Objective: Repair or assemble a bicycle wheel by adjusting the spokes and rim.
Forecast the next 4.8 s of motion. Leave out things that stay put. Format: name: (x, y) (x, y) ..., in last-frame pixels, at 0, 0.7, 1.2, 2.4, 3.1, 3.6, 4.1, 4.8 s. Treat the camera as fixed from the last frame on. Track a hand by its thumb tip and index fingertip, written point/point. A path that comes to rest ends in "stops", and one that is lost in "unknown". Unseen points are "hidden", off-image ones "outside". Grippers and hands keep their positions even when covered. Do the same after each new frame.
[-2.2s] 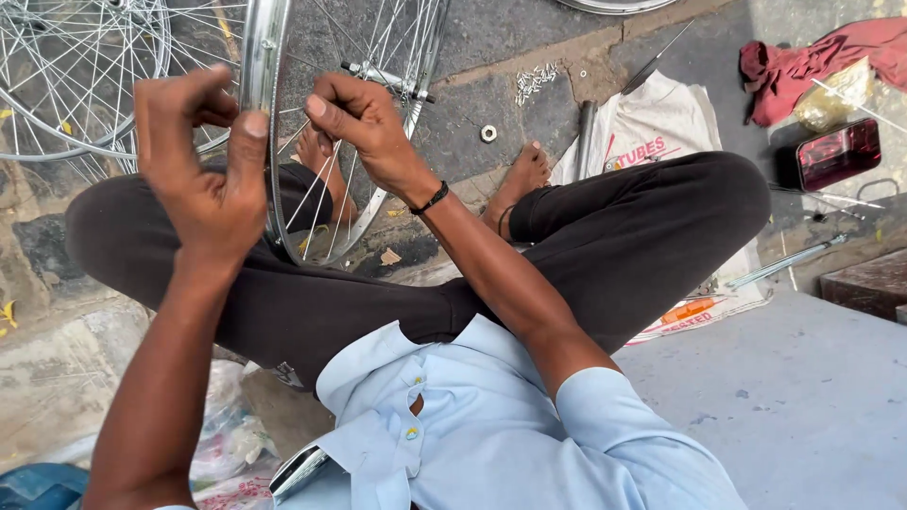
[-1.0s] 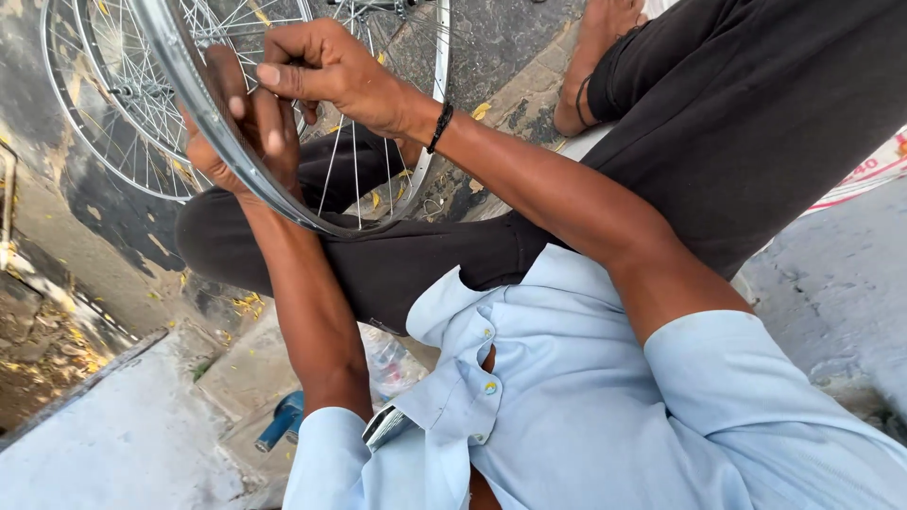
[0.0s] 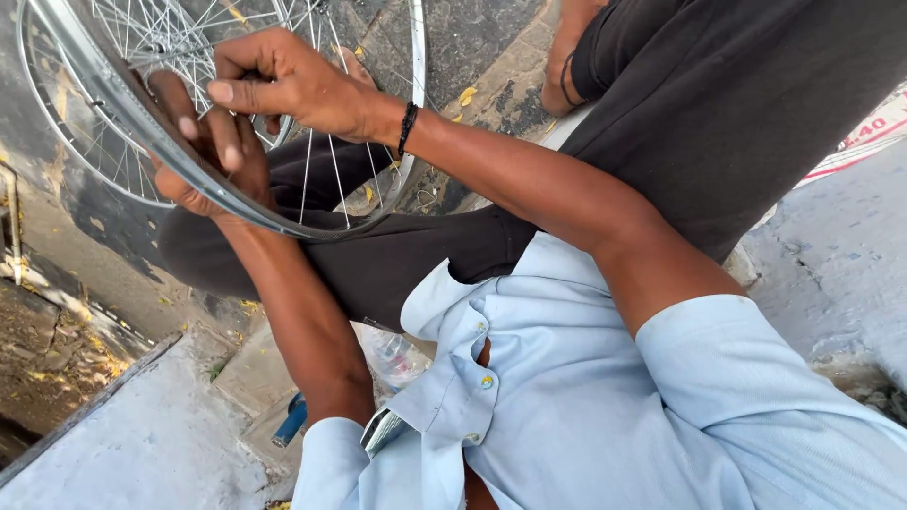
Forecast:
silver spoked bicycle wheel: (262, 92) (231, 60) (200, 56) outside outside outside (139, 57) (115, 4)
left hand: (174, 141)/(144, 75) (244, 110)/(146, 71) (259, 69)/(85, 8) (187, 67)/(62, 27) (244, 56)/(165, 22) (242, 73)/(141, 16) (251, 77)/(130, 35) (28, 38)/outside
right hand: (220, 92)/(235, 112) (353, 4)/(354, 1) outside unknown

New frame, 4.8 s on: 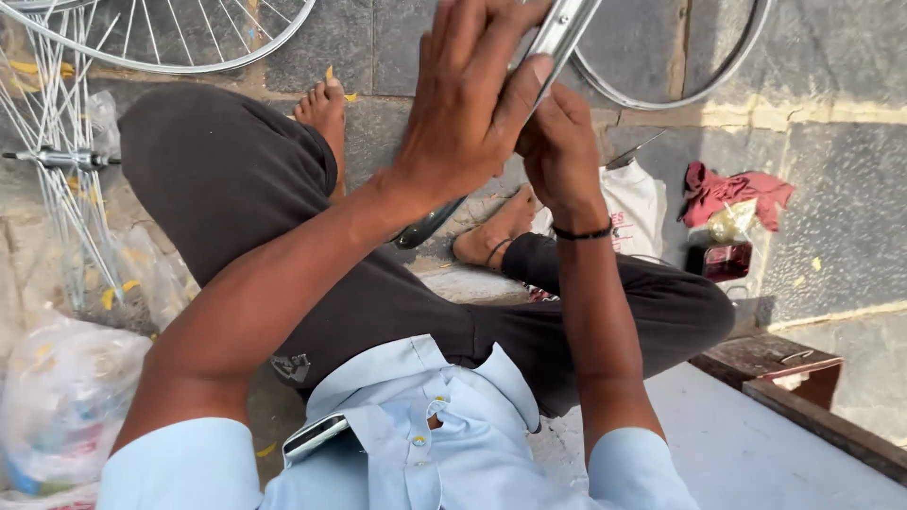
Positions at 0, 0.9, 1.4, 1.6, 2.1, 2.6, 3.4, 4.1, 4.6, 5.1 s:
silver spoked bicycle wheel: (524, 78) (452, 115) (435, 114) (429, 111) (448, 113) (457, 22) (524, 13) (485, 84) (450, 93) (439, 134)
left hand: (528, 62)/(526, 26) (438, 31)/(442, 18) (416, 23)/outside (406, 22)/outside (428, 43)/outside (450, 90)/(436, 29) (515, 104)/(504, 49) (530, 150)/(516, 98) (508, 151)/(516, 99) (478, 81)/(461, 96)
right hand: (537, 82)/(514, 69) (441, 41)/(398, 54) (413, 56)/(374, 18) (416, 48)/(374, 22) (439, 32)/(404, 41) (541, 132)/(547, 126) (571, 114)/(574, 107) (533, 120)/(559, 80) (512, 112)/(519, 81) (489, 100)/(487, 74)

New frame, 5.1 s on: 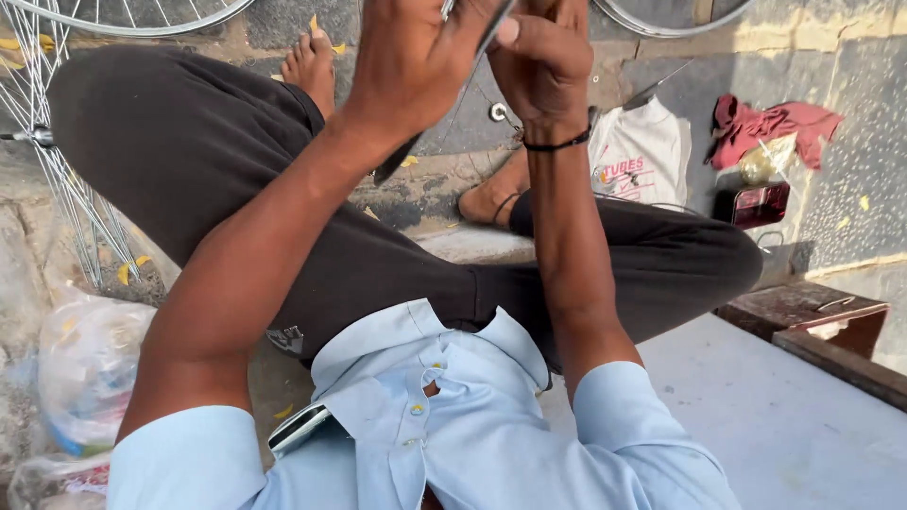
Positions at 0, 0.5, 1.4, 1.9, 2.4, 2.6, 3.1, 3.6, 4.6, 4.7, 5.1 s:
silver spoked bicycle wheel: (453, 64) (422, 82) (435, 55) (423, 55) (442, 50) (423, 44) (477, 52) (509, 53) (507, 34) (502, 26) (476, 33)
left hand: outside/(479, 15) outside/(403, 22) outside outside outside outside outside (538, 38)/outside (531, 50)/outside (526, 32)/outside (525, 36)/(524, 10)
right hand: (512, 20)/outside (441, 14)/(426, 22) outside outside outside outside outside/(473, 3) (515, 1)/(523, 7) outside/(484, 7) (472, 4)/(480, 9) outside

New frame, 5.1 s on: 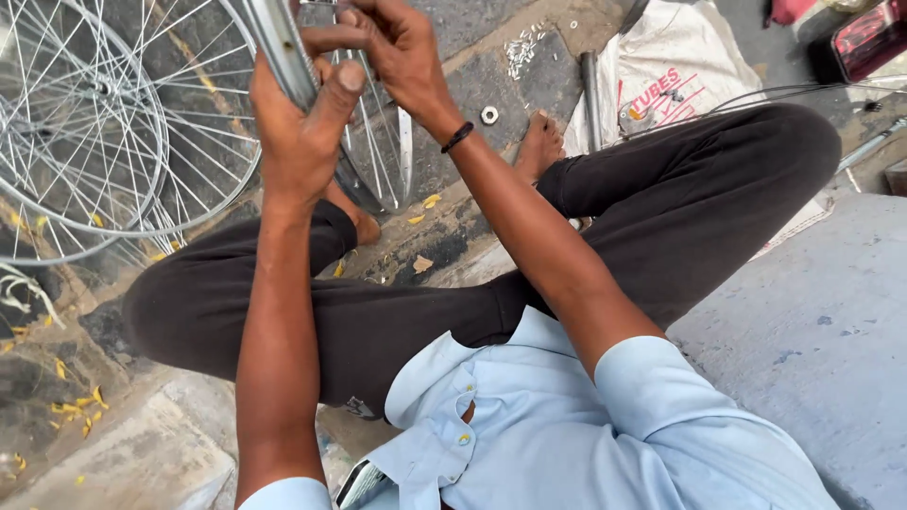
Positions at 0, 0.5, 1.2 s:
silver spoked bicycle wheel: (347, 85) (317, 88) outside
left hand: (360, 75)/(353, 50) (364, 117)/(282, 61) (423, 100)/(378, 65)
right hand: (350, 23)/(350, 12) (517, 27)/(520, 17) outside

